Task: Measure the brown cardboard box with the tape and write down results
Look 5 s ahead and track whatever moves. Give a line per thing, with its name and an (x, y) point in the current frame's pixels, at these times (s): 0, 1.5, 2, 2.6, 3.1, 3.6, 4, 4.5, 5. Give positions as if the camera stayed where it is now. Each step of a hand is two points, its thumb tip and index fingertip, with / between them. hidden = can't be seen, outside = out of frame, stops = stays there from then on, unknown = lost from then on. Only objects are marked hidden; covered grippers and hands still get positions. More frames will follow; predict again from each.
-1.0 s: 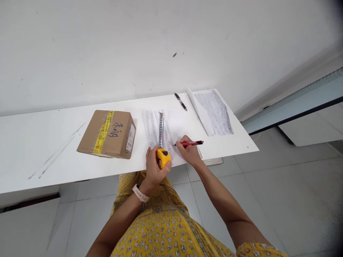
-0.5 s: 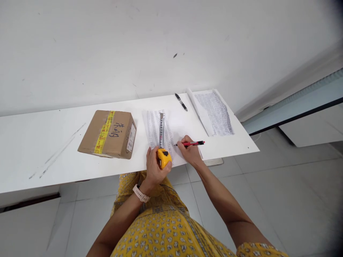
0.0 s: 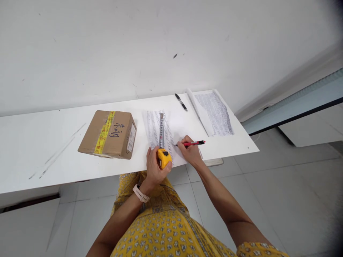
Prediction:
brown cardboard box: (108, 134) (108, 134) (108, 134) (108, 134) (108, 134) (108, 140) (110, 154) (118, 155) (116, 156)
yellow tape measure: (164, 157) (124, 219) (82, 199) (85, 220) (79, 217) (70, 177) (54, 203) (26, 243) (38, 241)
red pen: (191, 143) (168, 155) stops
left hand: (168, 162)/(160, 147) (121, 236)/(135, 192) (64, 192)/(89, 177) (69, 218)/(92, 192) (65, 219)/(89, 193) (58, 177)/(76, 162) (35, 215)/(59, 180) outside/(58, 210) (15, 250)/(64, 211)
right hand: (179, 142)/(183, 146) (143, 149)/(137, 150) (102, 109)/(106, 116) (103, 113)/(115, 122) (103, 109)/(113, 119) (119, 159)/(121, 139) (113, 147)/(116, 134) (134, 161)/(141, 132) (133, 161)/(129, 142)

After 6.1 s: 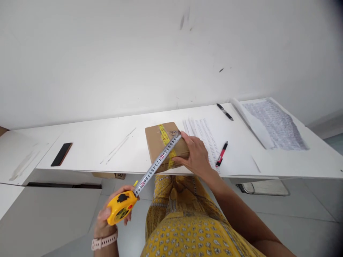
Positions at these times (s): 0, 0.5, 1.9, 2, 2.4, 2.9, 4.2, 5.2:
brown cardboard box: (167, 146) (156, 138) (153, 133) (153, 133) (153, 133) (151, 142) (151, 139) (151, 139)
yellow tape measure: (121, 206) (143, 188) (157, 186) (156, 186) (154, 189) (146, 201) (211, 125) (205, 128)
red pen: (222, 153) (222, 153) (222, 153) (222, 153) (222, 153) (222, 153) (228, 153) (248, 146)
left hand: (111, 212)/(132, 191) (135, 189)/(146, 173) (155, 186)/(158, 172) (155, 186)/(156, 173) (149, 189)/(155, 177) (141, 210)/(146, 181) (212, 132)/(214, 118) (225, 172)/(226, 162)
right hand: (172, 157)/(180, 131) (160, 116)/(158, 103) (151, 115)/(156, 118) (151, 115)/(156, 119) (151, 114)/(154, 118) (162, 155)/(155, 150) (224, 144)/(221, 142) (234, 143)/(226, 148)

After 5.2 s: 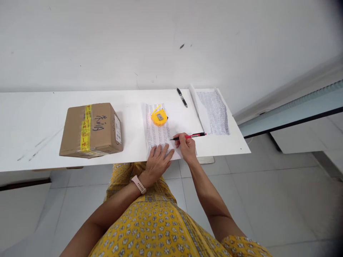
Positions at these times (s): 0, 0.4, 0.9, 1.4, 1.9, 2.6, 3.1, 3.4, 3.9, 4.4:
red pen: (189, 136) (188, 139) (186, 139) (184, 139) (184, 139) (185, 139) (186, 139) (185, 138) (186, 138) (165, 139)
left hand: (171, 160)/(173, 150) (171, 159)/(173, 150) (170, 159)/(173, 151) (171, 160)/(173, 150) (170, 160)/(173, 150) (170, 160)/(173, 150) (170, 160)/(173, 150) (170, 160)/(173, 151) (170, 159)/(173, 151) (165, 164)/(168, 154)
right hand: (179, 134)/(174, 138) (173, 138)/(176, 141) (173, 137)/(178, 143) (172, 138)/(177, 143) (173, 138)/(177, 143) (173, 138)/(178, 142) (174, 137)/(178, 142) (174, 137)/(178, 143) (174, 136)/(179, 142) (177, 129)/(171, 122)

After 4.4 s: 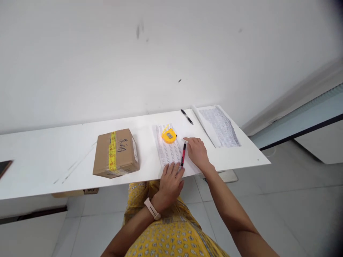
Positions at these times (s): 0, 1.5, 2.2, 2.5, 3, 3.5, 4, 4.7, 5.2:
yellow tape measure: (169, 136) (114, 217) (105, 233) (111, 224) (100, 231) (75, 230) (58, 207) (74, 177) (67, 229)
left hand: (183, 180)/(184, 170) (132, 222)/(122, 195) (102, 224)/(117, 205) (106, 214)/(123, 200) (95, 219)/(113, 197) (74, 236)/(86, 200) (53, 210)/(81, 182) (71, 175)/(92, 165) (70, 240)/(97, 201)
right hand: (188, 144)/(182, 139) (116, 238)/(103, 203) (108, 132)/(110, 134) (109, 136)/(111, 140) (112, 136)/(114, 140) (122, 123)/(119, 125) (129, 153)/(129, 157) (124, 164)/(124, 161) (123, 173)/(130, 176)

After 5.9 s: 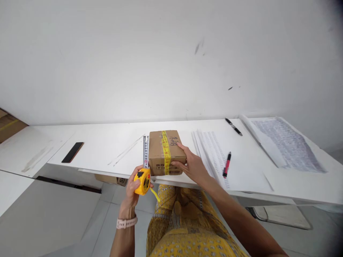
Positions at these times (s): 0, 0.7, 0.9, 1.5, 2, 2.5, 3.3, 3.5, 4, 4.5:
brown cardboard box: (167, 153) (164, 154) (162, 154) (163, 149) (163, 149) (154, 147) (154, 143) stops
yellow tape measure: (142, 181) (160, 186) (162, 188) (164, 192) (164, 192) (151, 203) (204, 191) (207, 169) (224, 145) (214, 146)
red pen: (227, 164) (227, 164) (227, 164) (227, 164) (227, 164) (227, 164) (227, 164) (227, 164) (239, 164) (265, 162)
left hand: (140, 179)/(146, 167) (159, 184)/(163, 171) (160, 184)/(164, 173) (167, 191)/(168, 178) (166, 192)/(167, 178) (144, 212)/(147, 183) (206, 202)/(202, 169) (213, 180)/(206, 150) (224, 149)/(225, 135) (217, 175)/(227, 166)
right hand: (172, 160)/(176, 144) (175, 137)/(169, 135) (174, 138)/(164, 134) (173, 132)/(163, 133) (174, 131)/(165, 132) (157, 164)/(151, 163) (213, 178)/(208, 171) (240, 161)/(235, 157) (244, 157)/(236, 152) (257, 154)/(247, 158)

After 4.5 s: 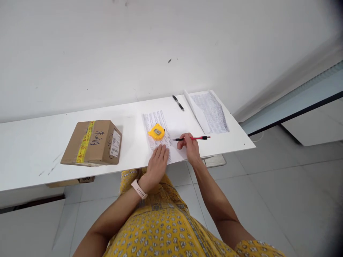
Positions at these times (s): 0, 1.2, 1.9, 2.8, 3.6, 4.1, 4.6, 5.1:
yellow tape measure: (157, 132) (157, 132) (157, 132) (157, 132) (157, 132) (157, 132) (155, 133) (131, 171)
red pen: (192, 138) (185, 144) (185, 144) (184, 143) (183, 142) (184, 144) (163, 155) (163, 155)
left hand: (161, 158)/(169, 148) (172, 162)/(174, 153) (172, 162)/(174, 153) (172, 162)/(174, 153) (172, 163)/(174, 154) (172, 162)/(174, 153) (165, 169)/(168, 162) (138, 177)/(126, 161)
right hand: (185, 134)/(180, 138) (174, 142)/(178, 147) (175, 142)/(179, 148) (175, 142)/(179, 147) (176, 141)/(180, 147) (179, 140)/(180, 141) (155, 138)/(157, 126) (130, 178)/(126, 158)

